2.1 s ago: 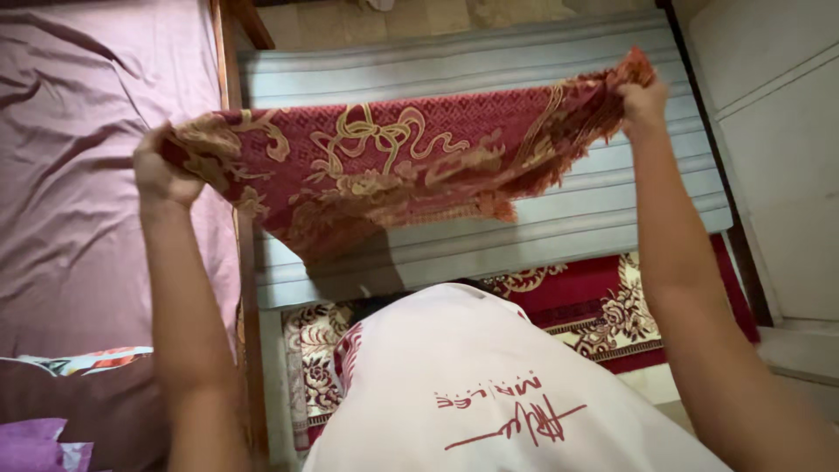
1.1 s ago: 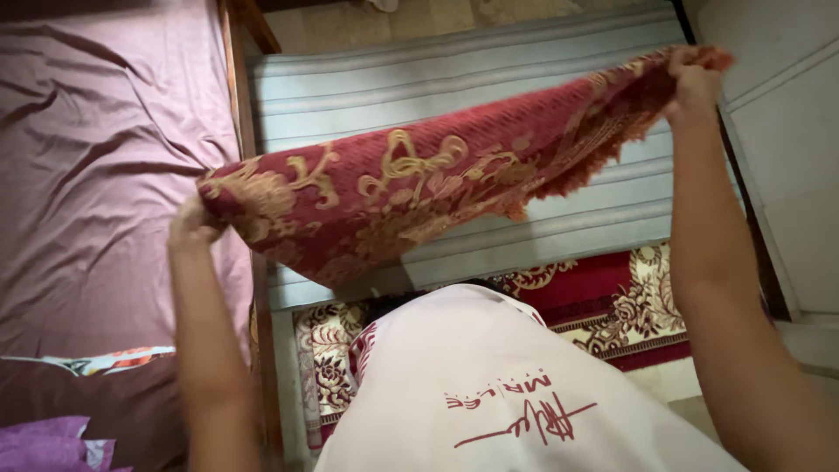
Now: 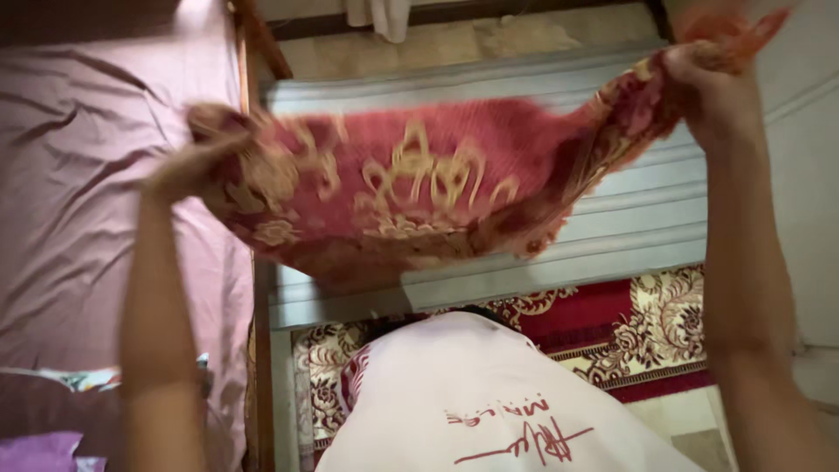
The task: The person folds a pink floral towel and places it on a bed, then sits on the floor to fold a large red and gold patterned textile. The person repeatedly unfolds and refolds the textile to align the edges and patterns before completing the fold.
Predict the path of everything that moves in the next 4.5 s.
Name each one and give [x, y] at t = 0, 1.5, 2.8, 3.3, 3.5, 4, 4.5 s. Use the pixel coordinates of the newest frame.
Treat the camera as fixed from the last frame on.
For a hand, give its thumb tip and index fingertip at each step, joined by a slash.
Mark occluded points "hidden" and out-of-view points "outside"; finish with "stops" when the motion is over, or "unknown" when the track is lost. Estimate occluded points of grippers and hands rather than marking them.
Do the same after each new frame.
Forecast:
red and gold patterned textile: [426, 184] [413, 160] [473, 202] [473, 191] [475, 190] [479, 197] [467, 200]
left hand: [224, 138]/[235, 131] [108, 92]/[92, 56] [338, 227]/[347, 237] [321, 203]/[327, 195] [312, 199]/[320, 199] [317, 199]/[329, 199] [307, 208]/[330, 222]
right hand: [692, 50]/[704, 39] [720, 76]/[739, 48] [622, 97]/[638, 90] [645, 100]/[663, 92] [656, 101]/[674, 97] [660, 114]/[679, 107] [654, 126]/[674, 118]

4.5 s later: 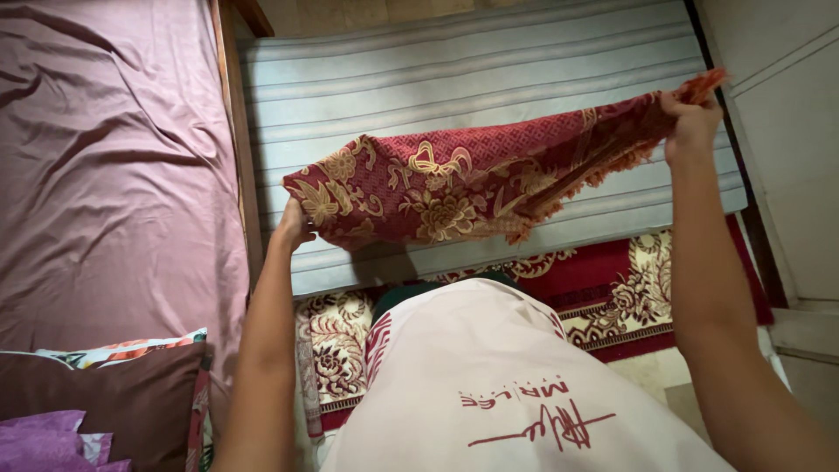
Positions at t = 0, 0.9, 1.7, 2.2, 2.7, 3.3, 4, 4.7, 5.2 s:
red and gold patterned textile: [465, 177] [468, 173] [452, 169] [472, 154] [447, 196] [377, 124] [430, 196] [422, 246] [410, 168]
left hand: [299, 187]/[324, 200] [290, 170]/[310, 167] [185, 132]/[187, 116] [285, 188]/[290, 182] [216, 199]/[208, 187] [0, 83]/[24, 52] [230, 239]/[236, 239] [265, 224]/[264, 245] [145, 134]/[154, 133]
right hand: [663, 97]/[685, 89] [663, 105]/[681, 100] [723, 77]/[751, 53] [655, 66]/[674, 52] [668, 102]/[687, 80] [698, 45]/[714, 27] [609, 165]/[606, 151] [582, 219]/[577, 216] [694, 96]/[687, 91]

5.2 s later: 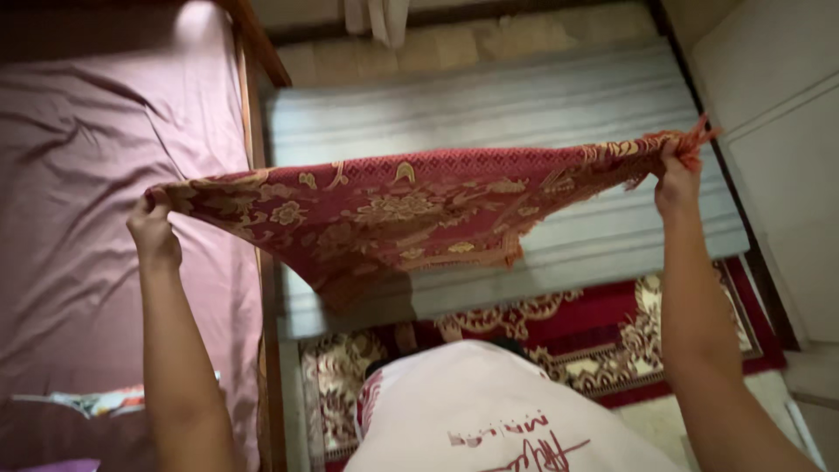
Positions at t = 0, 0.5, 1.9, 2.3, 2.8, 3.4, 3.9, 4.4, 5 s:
red and gold patterned textile: [406, 210] [413, 193] [418, 130] [384, 221] [377, 247] [386, 262] [401, 295] [398, 319] [405, 319]
left hand: [159, 187]/[168, 186] [101, 130]/[116, 138] [200, 184]/[191, 170] [259, 317]/[247, 310] [281, 335]/[279, 347] [320, 360]/[312, 368] [348, 411]/[336, 416] [359, 456]/[351, 460] [332, 356]/[315, 354]
right hand: [672, 135]/[666, 130] [708, 71]/[707, 70] [666, 100]/[667, 81] [564, 219]/[553, 213] [524, 245]/[518, 256] [498, 281]/[509, 271] [512, 334]/[515, 321] [518, 375]/[521, 358] [491, 292]/[496, 287]

